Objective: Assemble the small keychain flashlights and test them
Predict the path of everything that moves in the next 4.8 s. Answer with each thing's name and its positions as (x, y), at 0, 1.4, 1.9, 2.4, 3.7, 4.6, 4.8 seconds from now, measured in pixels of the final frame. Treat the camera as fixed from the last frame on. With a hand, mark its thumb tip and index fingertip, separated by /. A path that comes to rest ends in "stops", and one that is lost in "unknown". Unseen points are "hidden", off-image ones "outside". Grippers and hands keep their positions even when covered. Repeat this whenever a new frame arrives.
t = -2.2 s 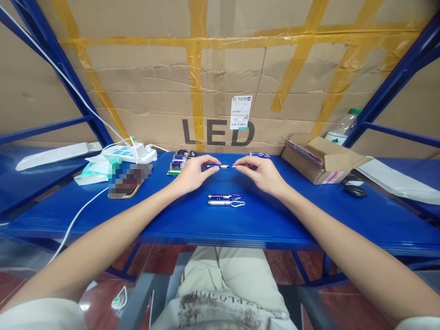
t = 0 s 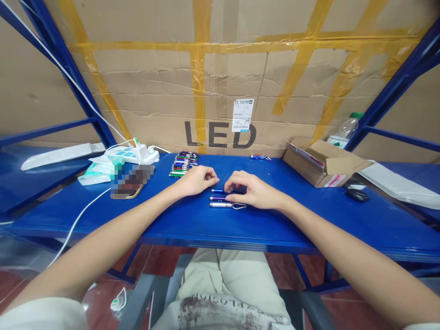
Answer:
silver keychain flashlight: (221, 204) (239, 165) (238, 172) (237, 173) (236, 174) (229, 186) (228, 197)
left hand: (220, 180)/(216, 183) (208, 146)/(212, 158) (193, 136)/(217, 149) (194, 138)/(219, 149) (196, 138)/(221, 151) stops
right hand: (226, 198)/(227, 194) (237, 166)/(234, 169) (236, 173)/(233, 177) (234, 174)/(232, 179) (233, 175)/(230, 180) (228, 188)/(220, 187) (226, 200)/(226, 196)

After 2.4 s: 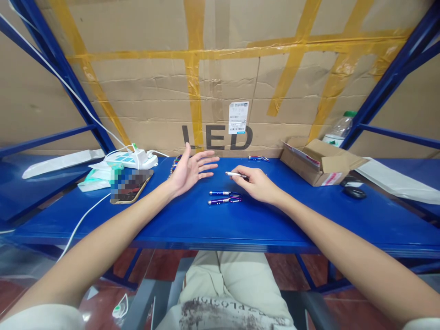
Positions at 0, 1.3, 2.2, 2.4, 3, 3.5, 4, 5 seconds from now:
purple keychain flashlight: (219, 201) (219, 201) (219, 201) (219, 201) (219, 202) (227, 176) (232, 168) (230, 179)
silver keychain flashlight: (234, 174) (234, 175) (227, 188) (226, 199) (229, 209) stops
right hand: (232, 175)/(230, 181) (230, 177)/(228, 182) (225, 190)/(218, 189) (224, 202)/(224, 198) (223, 202)/(219, 201) (229, 178)/(229, 177) (232, 168)/(232, 176) (229, 177)/(231, 187)

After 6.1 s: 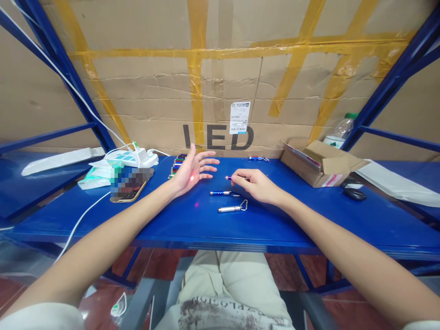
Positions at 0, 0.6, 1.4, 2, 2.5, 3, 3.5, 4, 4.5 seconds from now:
blue keychain flashlight: (220, 193) (220, 193) (219, 193) (227, 193) (236, 173) (231, 179) stops
purple keychain flashlight: (232, 178) (230, 196) (230, 202) stops
right hand: (231, 176)/(232, 186) (225, 202)/(222, 199) (225, 192)/(220, 193) (227, 193)/(225, 193) (233, 176)/(228, 174) (231, 182)/(221, 181) stops

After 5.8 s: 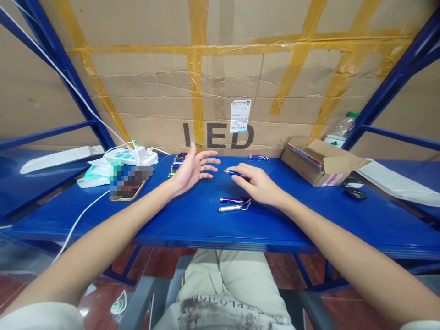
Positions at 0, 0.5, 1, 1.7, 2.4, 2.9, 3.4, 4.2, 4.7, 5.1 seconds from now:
blue keychain flashlight: (234, 173) (231, 185) (229, 191) (226, 190) (228, 189) (226, 193) (223, 192) (190, 190) (180, 180) (180, 178)
purple keychain flashlight: (230, 201) (230, 201) (230, 201) (230, 201) (231, 200) (224, 196) (222, 194) (187, 192) (178, 181) (179, 181)
silver keychain flashlight: (230, 208) (230, 208) (230, 208) (230, 208) (230, 208) (223, 199) (221, 198) (183, 196) (175, 184) (175, 183)
left hand: (195, 140)/(219, 154) (225, 180)/(218, 188) (225, 194)/(221, 192) (219, 192)/(216, 190) (235, 206)/(237, 185) (229, 202)/(232, 195) (230, 201)/(235, 197) (189, 198)/(194, 191) (179, 185)/(183, 180) (179, 183)/(183, 179)
right hand: (233, 176)/(223, 173) (229, 189)/(224, 185) (229, 194)/(224, 192) (236, 187)/(232, 187) (245, 177)/(237, 180) (247, 174)/(239, 175) (246, 175)/(239, 177) stops

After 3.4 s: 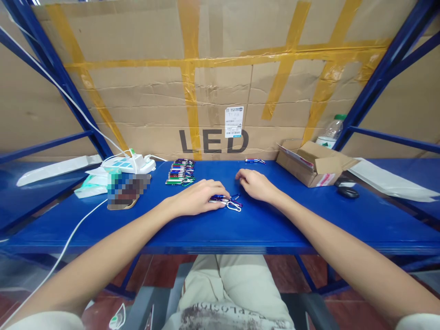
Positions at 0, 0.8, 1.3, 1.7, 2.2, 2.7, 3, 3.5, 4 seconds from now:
blue keychain flashlight: (220, 196) (187, 195) (177, 186) (178, 184) (175, 184) stops
purple keychain flashlight: (219, 199) (185, 198) (176, 188) (176, 187) (174, 187) stops
silver keychain flashlight: (218, 203) (180, 202) (173, 190) stops
left hand: (227, 206)/(232, 201) (187, 204)/(192, 197) (177, 191)/(181, 186) (177, 189)/(181, 185) (205, 175)/(205, 173) (221, 196)/(223, 192) (220, 195)/(222, 191) stops
right hand: (243, 179)/(236, 180) (242, 180)/(236, 182) (241, 180)/(237, 183) (241, 180)/(237, 183) (242, 179)/(240, 179) (247, 175)/(247, 171) (247, 169)/(251, 159) (246, 166)/(250, 158) (248, 165)/(250, 160)

